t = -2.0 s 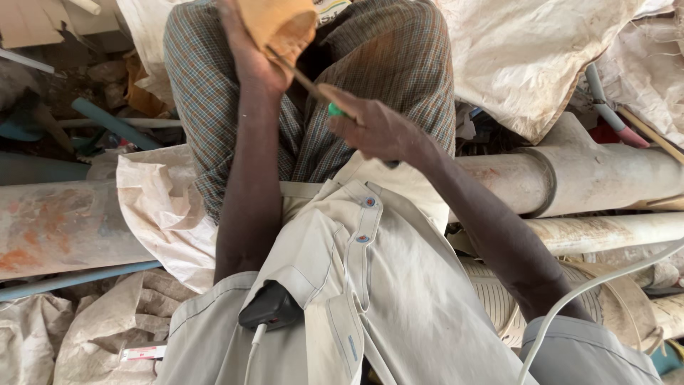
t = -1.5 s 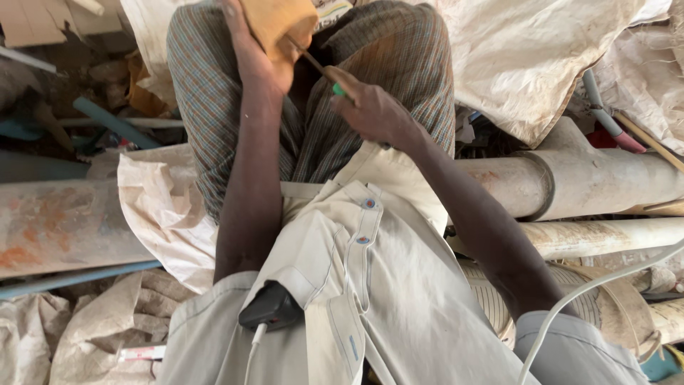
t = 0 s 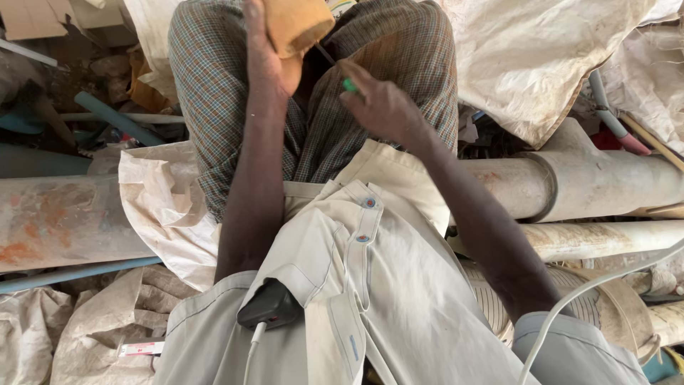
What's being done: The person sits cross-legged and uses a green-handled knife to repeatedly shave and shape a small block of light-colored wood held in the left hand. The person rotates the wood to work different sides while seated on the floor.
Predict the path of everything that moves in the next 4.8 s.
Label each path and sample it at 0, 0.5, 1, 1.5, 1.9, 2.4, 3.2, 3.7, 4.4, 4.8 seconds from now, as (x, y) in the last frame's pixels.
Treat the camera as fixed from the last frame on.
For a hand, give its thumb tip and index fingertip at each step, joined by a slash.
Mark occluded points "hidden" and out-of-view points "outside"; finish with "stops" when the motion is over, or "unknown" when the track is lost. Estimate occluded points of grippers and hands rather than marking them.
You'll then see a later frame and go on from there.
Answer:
orange-tan hollow workpiece: (297, 24) (295, 22) (282, 22) (294, 25) (286, 23) (295, 22) (299, 22) (302, 22) (313, 19) (317, 20)
green-handled knife: (348, 83) (348, 107) (346, 106) (356, 102) (349, 115) (357, 99) (356, 103) (356, 106) (341, 114) (351, 112)
left hand: (251, 13)/outside (240, 4)/outside outside (237, 4)/outside (230, 2)/outside (247, 1)/outside outside (264, 2)/outside (265, 4)/(269, 6) (263, 8)/outside
right hand: (343, 98)/(347, 64) (344, 111)/(343, 84) (344, 117)/(343, 91) (350, 108)/(351, 81) (353, 128)/(350, 99) (346, 103)/(346, 74) (352, 112)/(355, 78) (350, 114)/(354, 84) (341, 119)/(339, 90) (345, 120)/(337, 94)

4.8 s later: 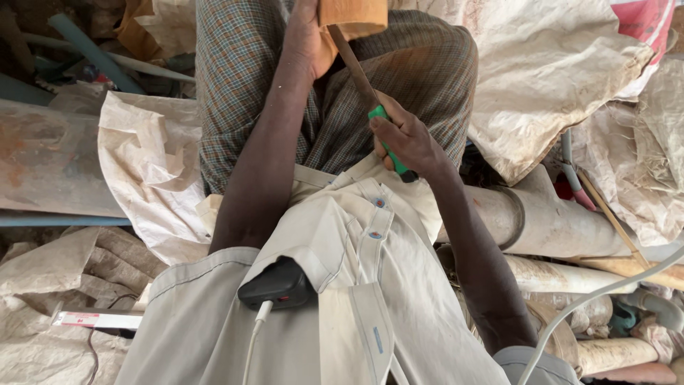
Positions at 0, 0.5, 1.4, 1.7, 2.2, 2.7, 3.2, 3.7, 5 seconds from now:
orange-tan hollow workpiece: (353, 16) (341, 17) (349, 13) (347, 16) (338, 11) (341, 9) (347, 8) (456, 39) (507, 140)
green-handled knife: (376, 112) (376, 113) (374, 111) (375, 115) (365, 117) (371, 122) (389, 129) (452, 148) (483, 209)
left hand: outside outside outside outside outside outside outside (440, 29)/(432, 35) (497, 150)/(491, 137)
right hand: (372, 118)/(364, 92) (379, 120)/(367, 93) (374, 122)/(372, 96) (369, 119)/(368, 91) (361, 124)/(360, 93) (370, 130)/(372, 103) (385, 137)/(380, 105) (453, 156)/(448, 125) (487, 213)/(483, 192)

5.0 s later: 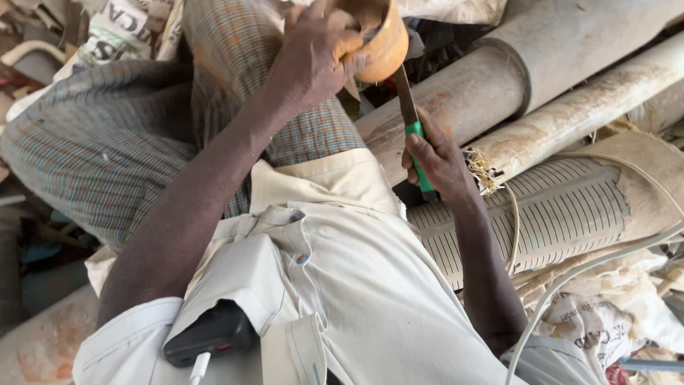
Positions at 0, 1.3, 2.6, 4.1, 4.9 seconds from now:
orange-tan hollow workpiece: (376, 38) (361, 60) (107, 91) (182, 50) (191, 21)
green-handled knife: (414, 129) (418, 130) (330, 114) (210, 127) (243, 57)
left hand: (371, 62)/(360, 50) (339, 51)/(348, 62) (108, 93)/(105, 85) (163, 65)/(176, 33) (185, 50)/(195, 33)
right hand: (410, 137)/(412, 105) (406, 142)/(413, 108) (322, 129)/(329, 85) (200, 127)/(184, 103) (247, 79)/(242, 39)

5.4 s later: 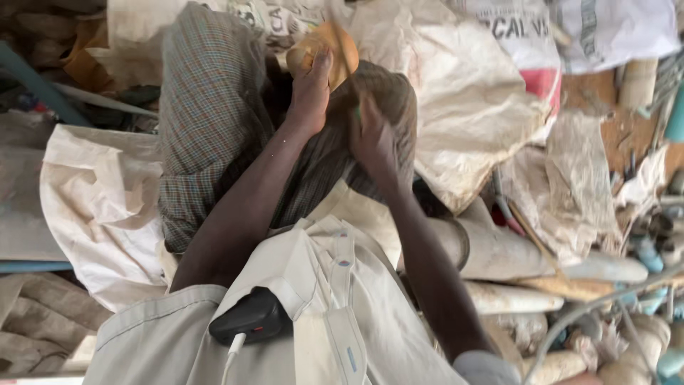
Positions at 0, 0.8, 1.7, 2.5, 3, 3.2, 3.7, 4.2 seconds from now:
orange-tan hollow workpiece: (326, 56) (333, 46) (322, 52) (336, 57) (332, 49) (325, 54) (323, 47) (326, 42)
left hand: (334, 50)/(342, 40) (318, 56)/(319, 50) (317, 49)/(323, 40) (310, 44)/(322, 42) (301, 41)/(316, 36) (304, 46)/(309, 46) (299, 39)/(312, 34) (303, 36)/(307, 28)
right hand: (362, 105)/(370, 79) (348, 106)/(357, 78) (357, 109)/(365, 77) (348, 113)/(357, 83) (345, 112)/(356, 86) (346, 103)/(361, 80) (341, 112)/(355, 85) (344, 114)/(352, 83)

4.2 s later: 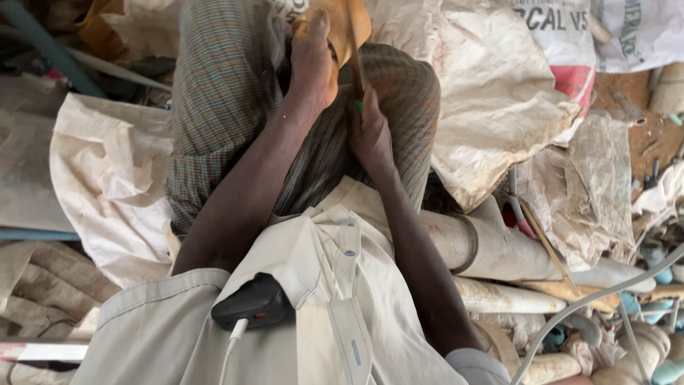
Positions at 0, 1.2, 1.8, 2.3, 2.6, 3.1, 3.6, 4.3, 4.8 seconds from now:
orange-tan hollow workpiece: (341, 26) (333, 22) (335, 19) (343, 21) (338, 19) (338, 13) (331, 17) (351, 14) (360, 23)
green-handled knife: (359, 105) (368, 93) (370, 103) (362, 112) (355, 116) (401, 79) (387, 68) (386, 71) (410, 72)
left hand: (317, 18)/(322, 9) (337, 29)/(323, 12) (339, 35)/(349, 34) (308, 14)/outside (307, 8)/outside outside (301, 8)/outside (317, 13)/outside (316, 9)/(332, 0)
right hand: (354, 105)/(365, 72) (365, 94)/(364, 83) (362, 99)/(366, 76) (351, 114)/(358, 89) (344, 122)/(354, 93) (387, 84)/(394, 66) (389, 82)/(385, 81) (377, 85)/(389, 55) (389, 85)/(389, 67)

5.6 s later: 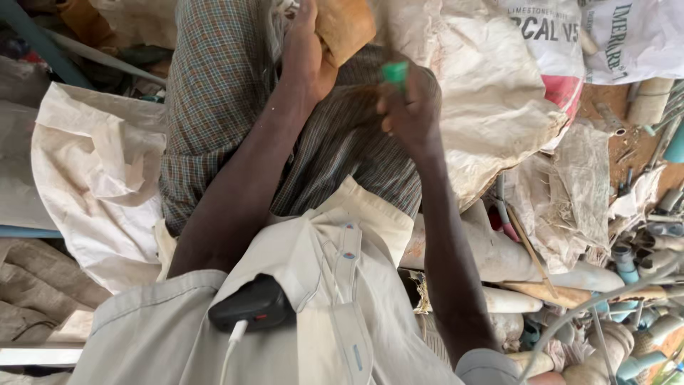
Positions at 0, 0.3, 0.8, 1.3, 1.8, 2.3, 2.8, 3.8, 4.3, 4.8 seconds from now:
orange-tan hollow workpiece: (344, 28) (340, 41) (345, 29) (348, 30) (331, 30) (327, 28) (318, 18) (349, 26) stops
green-handled knife: (394, 72) (362, 90) (365, 99) (361, 106) (363, 108) (359, 99) (361, 95) (363, 91) (383, 83) (401, 78)
left hand: (313, 10)/outside (322, 6)/(342, 32) (319, 16)/outside (314, 13)/(336, 9) (312, 7)/(335, 36) (310, 8)/outside (318, 13)/outside (311, 15)/(328, 0) (307, 11)/(323, 3) (313, 11)/outside
right hand: (395, 83)/(392, 81) (360, 95)/(364, 80) (362, 104)/(375, 86) (350, 119)/(349, 97) (361, 114)/(379, 88) (355, 105)/(370, 77) (361, 103)/(374, 84) (380, 96)/(369, 95) (377, 99)/(390, 76) (380, 95)/(396, 73)

